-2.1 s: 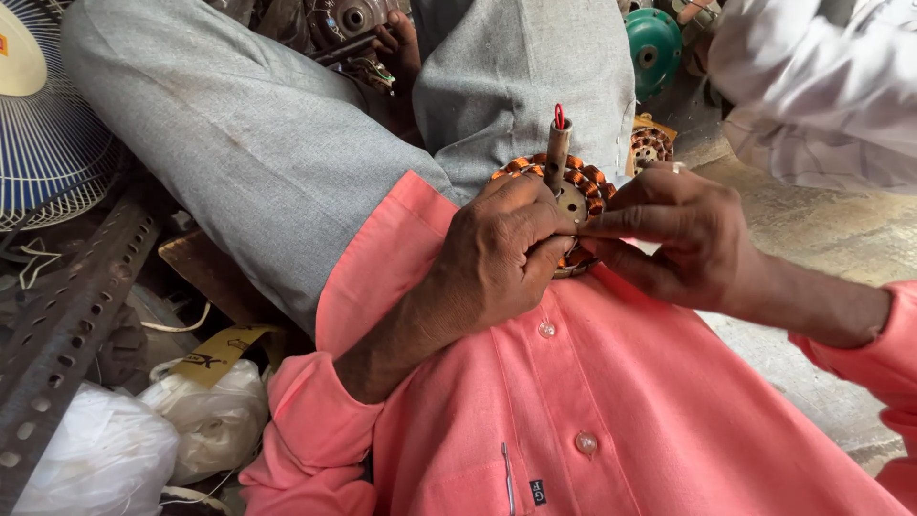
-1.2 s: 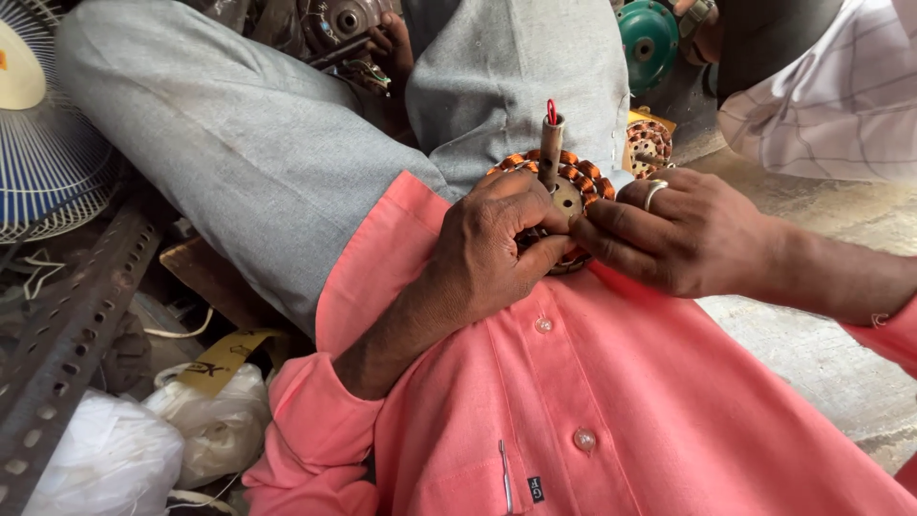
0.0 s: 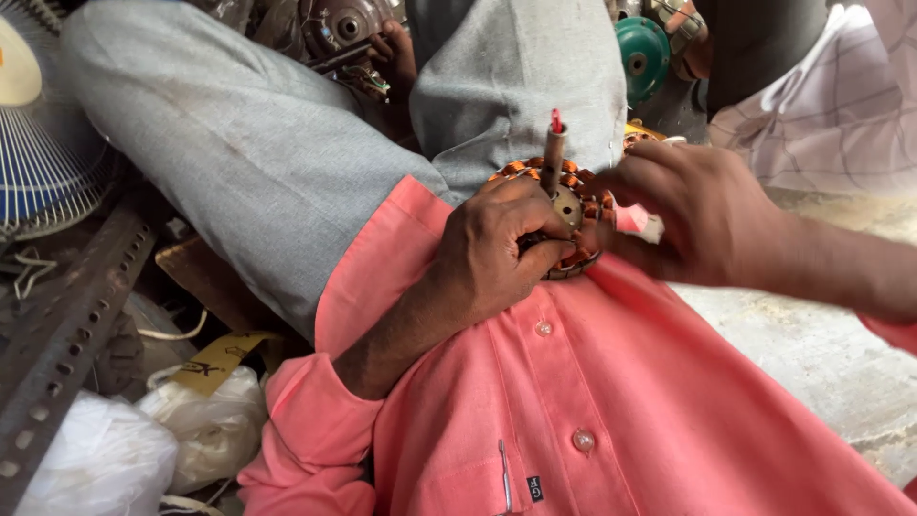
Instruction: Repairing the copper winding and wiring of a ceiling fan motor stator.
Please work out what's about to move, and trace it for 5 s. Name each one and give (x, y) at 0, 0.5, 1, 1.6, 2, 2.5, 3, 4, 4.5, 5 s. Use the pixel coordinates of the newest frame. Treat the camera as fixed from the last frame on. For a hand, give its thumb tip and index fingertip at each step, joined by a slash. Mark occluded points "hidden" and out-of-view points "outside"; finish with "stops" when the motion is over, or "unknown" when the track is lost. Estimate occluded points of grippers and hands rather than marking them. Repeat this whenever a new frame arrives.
left hand: (564, 241)/(553, 233) (568, 242)/(556, 234) (567, 243)/(554, 231) (571, 241)/(557, 230) (570, 242)/(556, 232) (560, 242)/(558, 228) (559, 235)/(573, 224) (558, 231)/(565, 215) stops
right hand: (592, 233)/(602, 212) (582, 235)/(579, 238) (585, 236)/(578, 230) (590, 238)/(590, 235) (588, 239)/(586, 226) (607, 239)/(581, 224) (587, 246)/(587, 223) (615, 224)/(601, 206) (584, 251)/(584, 230) (594, 245)/(590, 221)

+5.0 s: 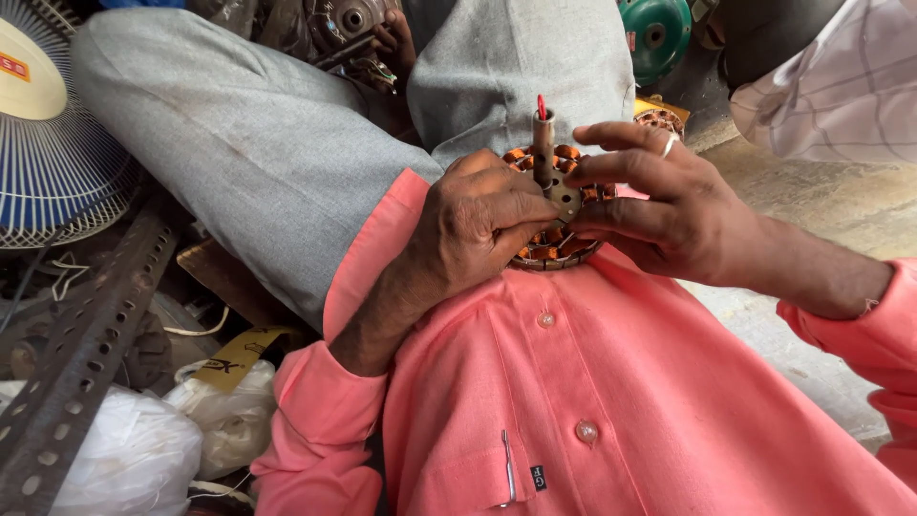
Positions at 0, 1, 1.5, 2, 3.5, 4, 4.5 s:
right hand: (584, 237)/(577, 214) (581, 244)/(565, 232) (574, 239)/(566, 228) (579, 238)/(577, 226) (576, 232)/(572, 229) (575, 232)/(576, 230) (579, 231)/(568, 222)

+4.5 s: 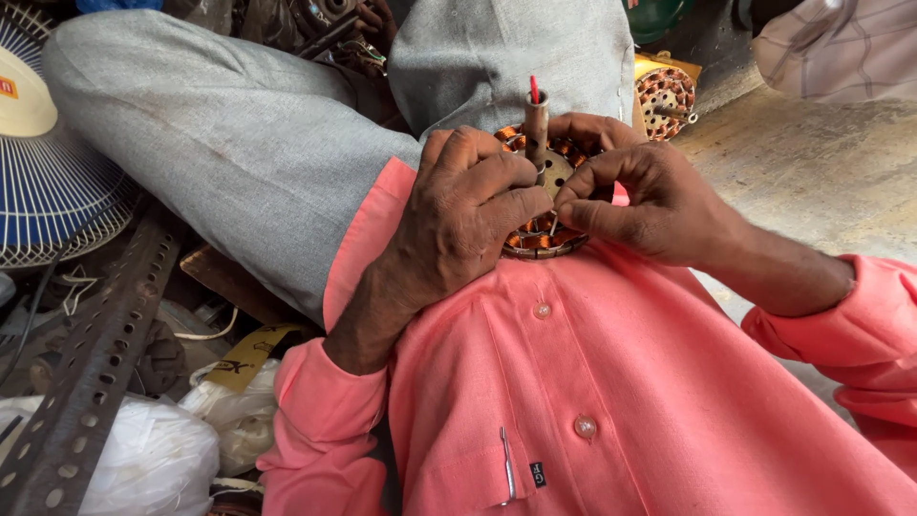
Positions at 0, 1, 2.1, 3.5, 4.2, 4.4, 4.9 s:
ceiling fan stator with copper windings: (540, 186) (537, 184) (523, 188) (536, 178) (546, 165) stops
left hand: (528, 210)/(548, 199) (533, 217)/(542, 202) (501, 177)/(494, 175) (544, 139)/(540, 121) (513, 176)/(516, 163) (508, 169)/(513, 149) (530, 210)/(530, 204)
right hand: (562, 219)/(551, 211) (557, 217)/(558, 215) (519, 206)/(519, 201) (566, 213)/(561, 208) (582, 193)/(575, 188) (588, 164)/(594, 141) (569, 223)/(557, 186)

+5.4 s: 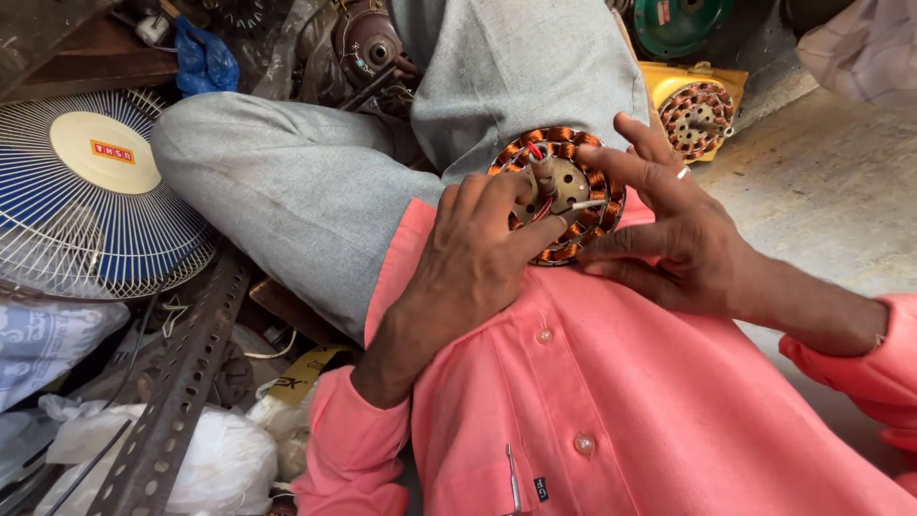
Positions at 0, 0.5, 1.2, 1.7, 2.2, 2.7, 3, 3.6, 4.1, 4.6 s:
ceiling fan stator with copper windings: (556, 195) (554, 194) (557, 200) (558, 199) (553, 205) (554, 203) (561, 201) (568, 205) (558, 210) (565, 214)
left hand: (531, 240)/(566, 221) (550, 239)/(544, 229) (559, 228)/(550, 231) (557, 225)/(555, 220) (523, 244)/(526, 229) (526, 218)/(523, 214) (538, 215)/(534, 206) (557, 233)/(549, 218) (539, 239)/(548, 217) (466, 208)/(460, 197)
right hand: (593, 277)/(584, 253) (594, 254)/(587, 215) (575, 233)/(577, 224) (586, 220)/(580, 216) (616, 221)/(606, 204) (605, 219)/(604, 201) (576, 241)/(576, 215) (577, 244)/(566, 206) (588, 246)/(579, 227) (551, 193)/(546, 169)

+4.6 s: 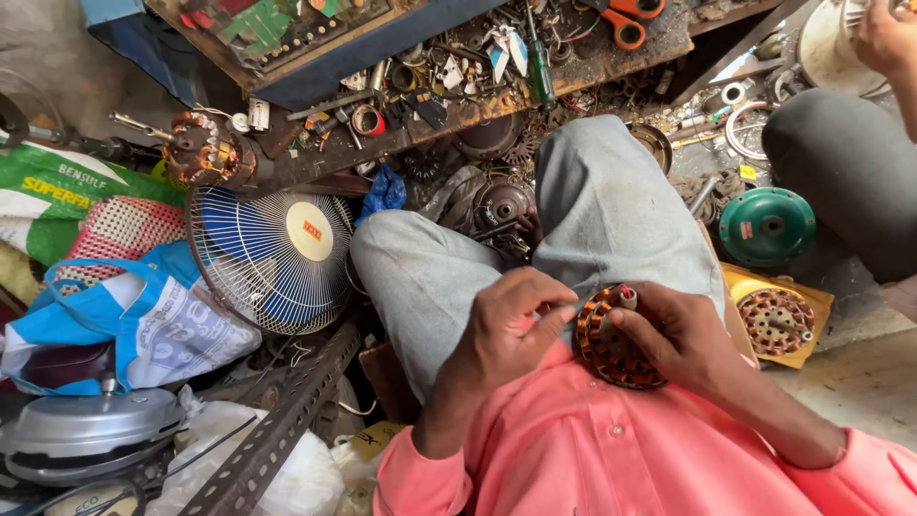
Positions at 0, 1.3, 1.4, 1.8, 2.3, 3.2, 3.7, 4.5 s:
ceiling fan stator with copper windings: (626, 337) (598, 303) (598, 294) (607, 306) (617, 316) (635, 332) (633, 335) (629, 348)
left hand: (570, 309)/(568, 301) (581, 285)/(584, 285) (580, 278)/(582, 280) (522, 161)/(519, 145) (485, 54)/(497, 28) unknown
right hand: (619, 318)/(616, 300) (620, 310)/(616, 289) (625, 313)/(621, 291) (667, 289)/(640, 275) (655, 293)/(647, 279) (666, 300)/(656, 287) (662, 299)/(656, 283) (628, 296)/(624, 285)

